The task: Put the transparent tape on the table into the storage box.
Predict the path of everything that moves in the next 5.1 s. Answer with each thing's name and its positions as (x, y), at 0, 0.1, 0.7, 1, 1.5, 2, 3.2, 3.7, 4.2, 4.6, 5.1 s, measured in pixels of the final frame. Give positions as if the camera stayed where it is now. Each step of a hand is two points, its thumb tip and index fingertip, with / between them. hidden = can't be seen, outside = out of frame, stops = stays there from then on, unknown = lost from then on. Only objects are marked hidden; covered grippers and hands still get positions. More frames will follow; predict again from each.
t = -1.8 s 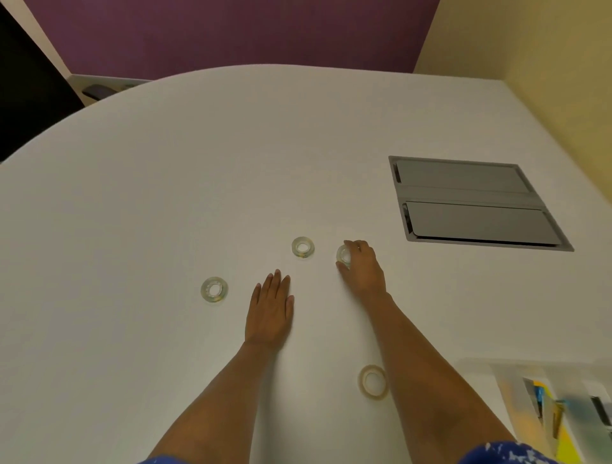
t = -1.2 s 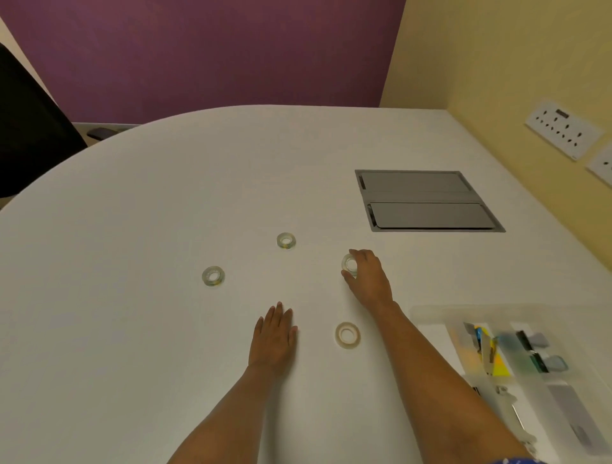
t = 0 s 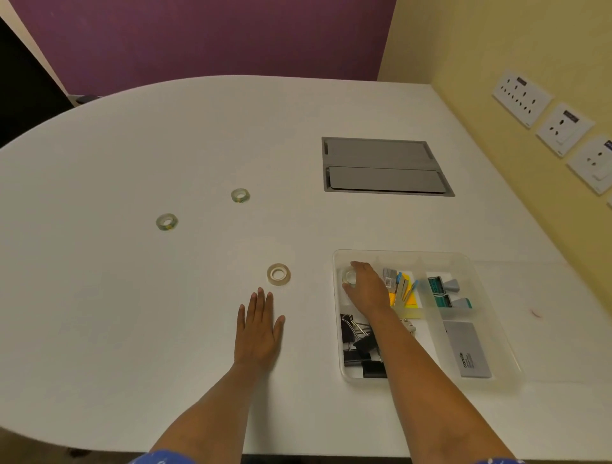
clear tape roll: (240, 195) (240, 195) (240, 195) (240, 195) (240, 195) (240, 195) (262, 192) (321, 231) (359, 270) (357, 273) (357, 277)
left hand: (277, 315)/(265, 290) (278, 315)/(265, 289) (278, 315)/(265, 290) (278, 315)/(265, 290) (260, 296)/(252, 273) (251, 249)/(243, 231) (245, 239)/(240, 219) (250, 282)/(245, 261) (256, 310)/(248, 285) stops
right hand: (345, 283)/(352, 263) (343, 284)/(351, 264) (345, 288)/(356, 268) (343, 287)/(358, 269) (329, 250)/(332, 238) (269, 215)/(274, 204) (256, 200)/(265, 183) (314, 238)/(326, 218) (350, 277)/(363, 257) (351, 280)/(359, 261) (355, 280)/(352, 265)

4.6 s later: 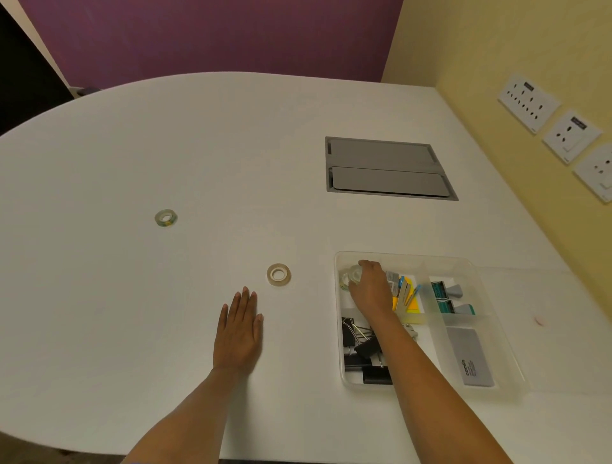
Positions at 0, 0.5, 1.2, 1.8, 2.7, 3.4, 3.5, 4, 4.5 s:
beige tape roll: (278, 275) (278, 275) (278, 275) (277, 273) (357, 279) (349, 277) stops
left hand: (256, 315)/(247, 290) (255, 314)/(248, 289) (255, 310)/(249, 285) (255, 310)/(250, 286) (255, 311)/(250, 286) (255, 310)/(250, 285) (255, 310)/(250, 285) (253, 310)/(249, 285) (183, 284)/(177, 262)
right hand: (352, 282)/(361, 263) (356, 283)/(354, 267) (288, 268)/(291, 250) (271, 278)/(278, 255) (351, 288)/(358, 263) (345, 286)/(349, 265) (344, 284)/(349, 263) (344, 273)/(349, 250) (260, 236)/(265, 217)

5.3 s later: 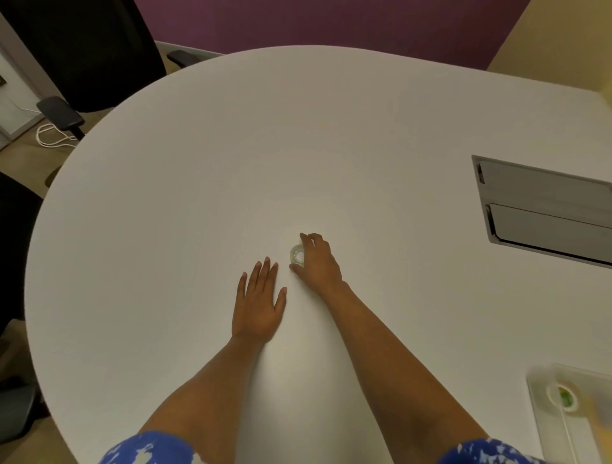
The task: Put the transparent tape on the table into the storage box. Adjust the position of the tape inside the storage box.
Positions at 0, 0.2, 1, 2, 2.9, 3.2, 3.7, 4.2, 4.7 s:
clear tape roll: (299, 255) (299, 256) (390, 293) (606, 438) outside stops
left hand: (280, 288)/(272, 262) (280, 288)/(272, 262) (318, 348)/(310, 315) (498, 450)/(484, 406) (508, 433)/(493, 393) (574, 406)/(564, 374) (576, 416)/(570, 372) (576, 412)/(572, 375) (569, 431)/(550, 394)
right hand: (292, 263)/(303, 233) (294, 264)/(297, 240) (383, 301)/(386, 273) (593, 442)/(589, 403) (611, 414)/(597, 393) outside/(602, 382) outside/(594, 377) outside/(592, 378) outside/(593, 383)

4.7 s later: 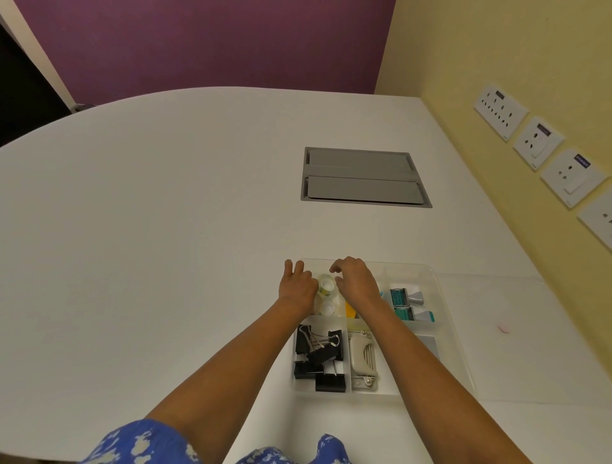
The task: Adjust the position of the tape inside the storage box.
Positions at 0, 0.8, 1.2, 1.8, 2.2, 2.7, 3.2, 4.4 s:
left hand: (314, 304)/(309, 284) (304, 286)/(304, 283) (312, 282)/(304, 274) (311, 283)/(302, 276) (313, 285)/(307, 281) (308, 282)/(303, 280) (311, 280)/(311, 277) (315, 297)/(309, 287)
right hand: (343, 276)/(333, 269) (323, 284)/(329, 280) (329, 277)/(333, 274) (338, 287)/(336, 281) stops

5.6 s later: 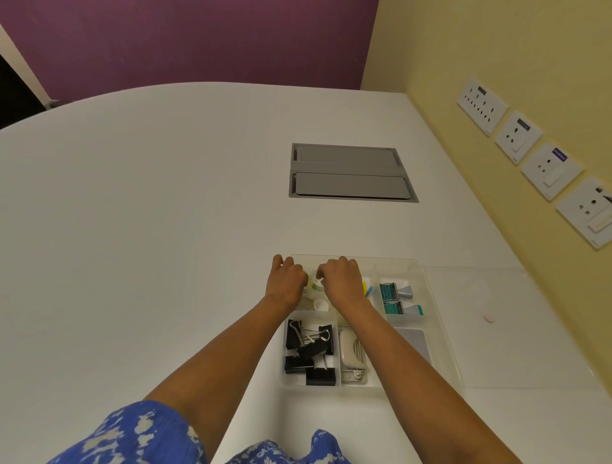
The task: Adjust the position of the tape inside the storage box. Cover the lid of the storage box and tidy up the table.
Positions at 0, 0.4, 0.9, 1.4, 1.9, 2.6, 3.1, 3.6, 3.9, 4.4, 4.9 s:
left hand: (297, 280)/(301, 279) (301, 281)/(298, 279) (307, 281)/(301, 273) (308, 284)/(303, 270) (306, 282)/(302, 270) (303, 278)/(303, 271) (305, 276)/(309, 264) (294, 263)/(296, 255) (304, 262)/(307, 257) (407, 257)/(405, 250) (472, 278)/(458, 267)
right hand: (328, 273)/(320, 271) (326, 279)/(324, 279) (322, 274)/(319, 264) (315, 277)/(318, 266) (316, 280)/(315, 265) (323, 277)/(312, 265) (321, 267)/(318, 254) (329, 268)/(331, 250) (347, 270)/(351, 252) (450, 273)/(452, 257) (523, 295)/(530, 277)

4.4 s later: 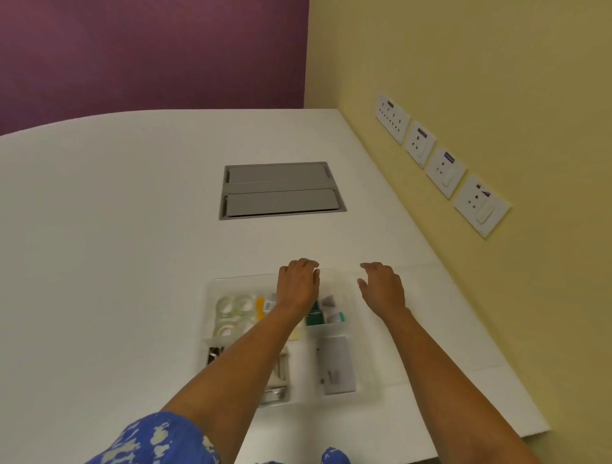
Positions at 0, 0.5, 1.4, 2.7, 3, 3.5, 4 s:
clear plastic box lid: (421, 320) (421, 320) (408, 324) (419, 313) (428, 297) (460, 217) (386, 218)
left hand: (319, 267)/(320, 261) (388, 279)/(377, 269) (360, 270)/(364, 267) (376, 251)/(380, 253) (395, 229)/(392, 230) (431, 168)/(427, 164) (374, 182)/(367, 173)
right hand: (365, 277)/(367, 261) (435, 288)/(441, 270) (428, 268)/(428, 253) (461, 255)/(446, 243) (478, 239)/(465, 228) (528, 199)/(537, 195) (461, 211)/(411, 230)

